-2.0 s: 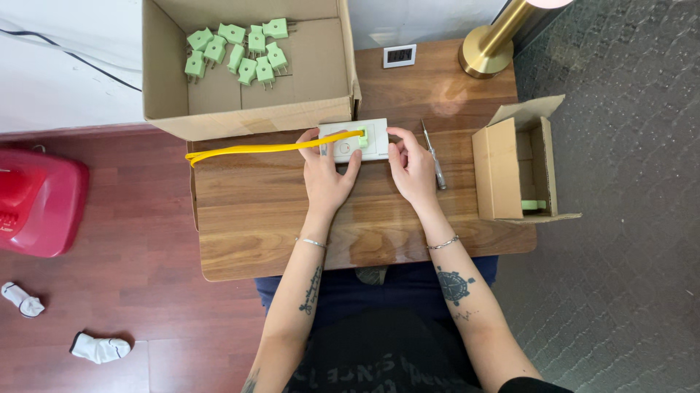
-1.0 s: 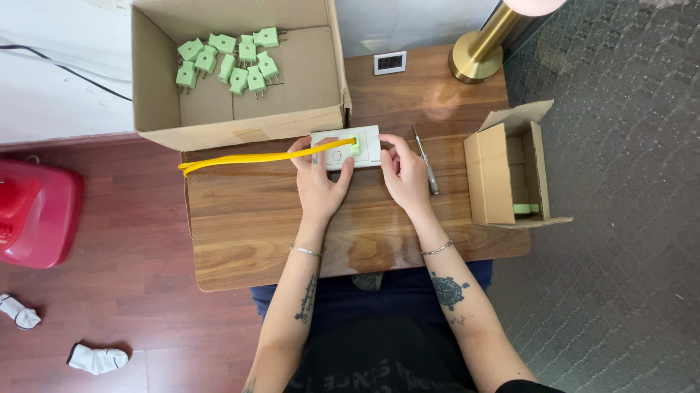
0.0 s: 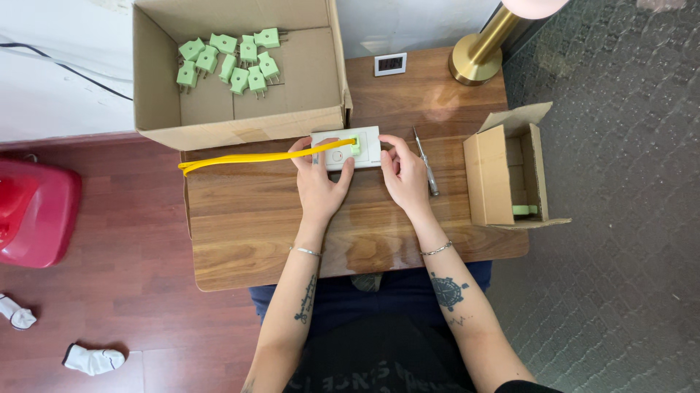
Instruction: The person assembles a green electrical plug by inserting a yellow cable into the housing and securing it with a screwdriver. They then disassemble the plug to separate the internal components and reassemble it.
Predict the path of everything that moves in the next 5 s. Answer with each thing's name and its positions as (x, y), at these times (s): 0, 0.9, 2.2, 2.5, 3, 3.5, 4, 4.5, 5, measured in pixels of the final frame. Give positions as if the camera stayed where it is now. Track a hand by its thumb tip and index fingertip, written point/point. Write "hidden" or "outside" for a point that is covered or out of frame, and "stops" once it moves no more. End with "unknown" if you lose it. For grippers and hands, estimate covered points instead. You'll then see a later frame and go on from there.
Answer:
left hand: (353, 160)/(335, 141) (353, 160)/(335, 142) (354, 160)/(336, 142) (354, 159)/(337, 143) (353, 157)/(341, 145) (350, 159)/(337, 141) (328, 151)/(322, 141) (333, 151)/(323, 141) (335, 151)/(323, 140)

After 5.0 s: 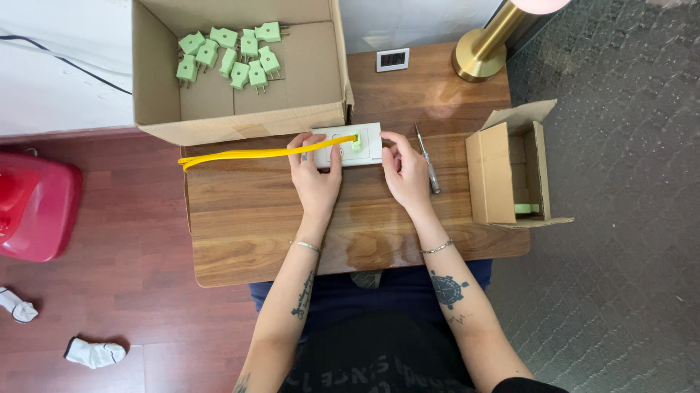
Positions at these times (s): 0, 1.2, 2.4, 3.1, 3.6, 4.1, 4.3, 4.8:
left hand: (336, 147)/(324, 136) (338, 147)/(323, 132) (368, 165)/(341, 134) (363, 164)/(339, 129) stops
right hand: (386, 150)/(382, 137) (386, 150)/(382, 137) (387, 149)/(382, 136) (352, 152)/(354, 123) (348, 152)/(351, 128) stops

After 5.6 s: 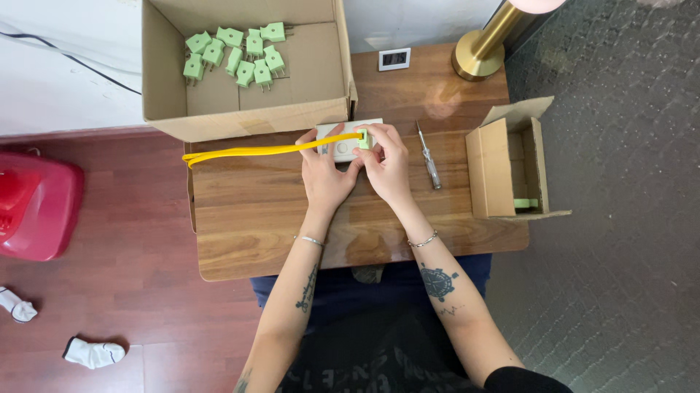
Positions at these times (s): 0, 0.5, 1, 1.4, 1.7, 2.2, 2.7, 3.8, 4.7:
green electrical plug: (364, 139) (383, 173) (381, 188) stops
yellow cable: (268, 151) (269, 175) (261, 179) stops
clear-handled tester screwdriver: (428, 156) (428, 156) (428, 156) (428, 156) (427, 154) (427, 154) (429, 165) (397, 167) (389, 176)
left hand: (367, 157)/(343, 124) (367, 194)/(358, 174) (373, 195)/(375, 181) (382, 193)/(376, 179) (388, 191)/(378, 178) stops
right hand: (354, 146)/(358, 129) (378, 183)/(385, 163) (381, 193)/(379, 178) (402, 186)/(397, 174) (422, 175)/(427, 160) (423, 172)/(438, 172) (426, 170)/(436, 167) (386, 166)/(403, 161) (391, 174)/(373, 154)

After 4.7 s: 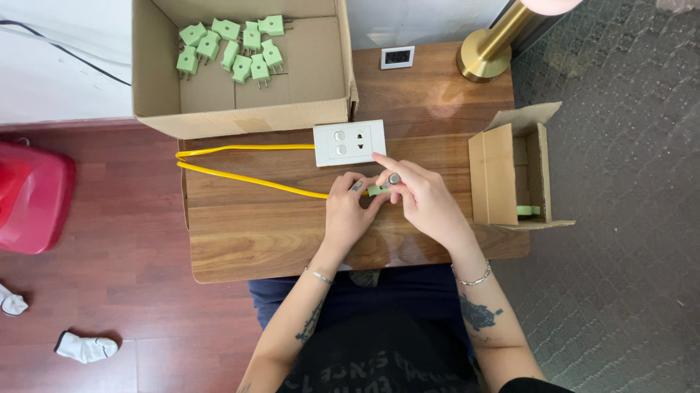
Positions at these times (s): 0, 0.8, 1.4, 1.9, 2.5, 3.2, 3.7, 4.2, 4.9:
right hand: (391, 180)/(373, 159) (391, 187)/(376, 192) (383, 194)/(381, 187) (377, 195)/(389, 182) (377, 198)/(385, 174) (391, 181)/(381, 160) (390, 180)/(376, 176) (373, 199)/(383, 175) (376, 192)/(376, 167)

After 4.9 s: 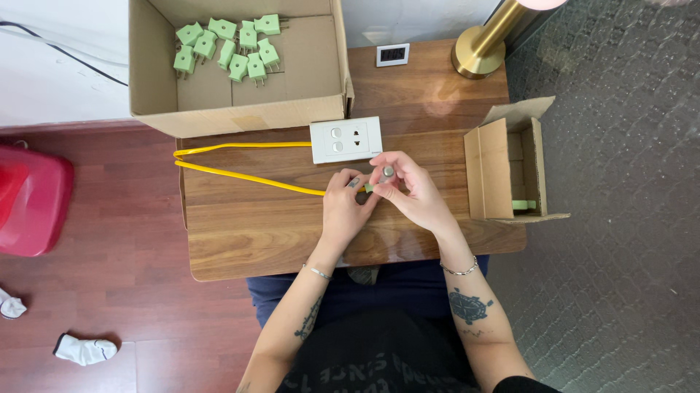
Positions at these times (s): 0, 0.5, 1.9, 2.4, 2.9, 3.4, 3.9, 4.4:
right hand: (372, 187)/(372, 162) (388, 176)/(373, 175) (391, 169)/(373, 167) (374, 184)/(388, 176) (391, 173)/(375, 158) (379, 179)/(373, 174) (373, 186)/(381, 174) (382, 179)/(383, 168)

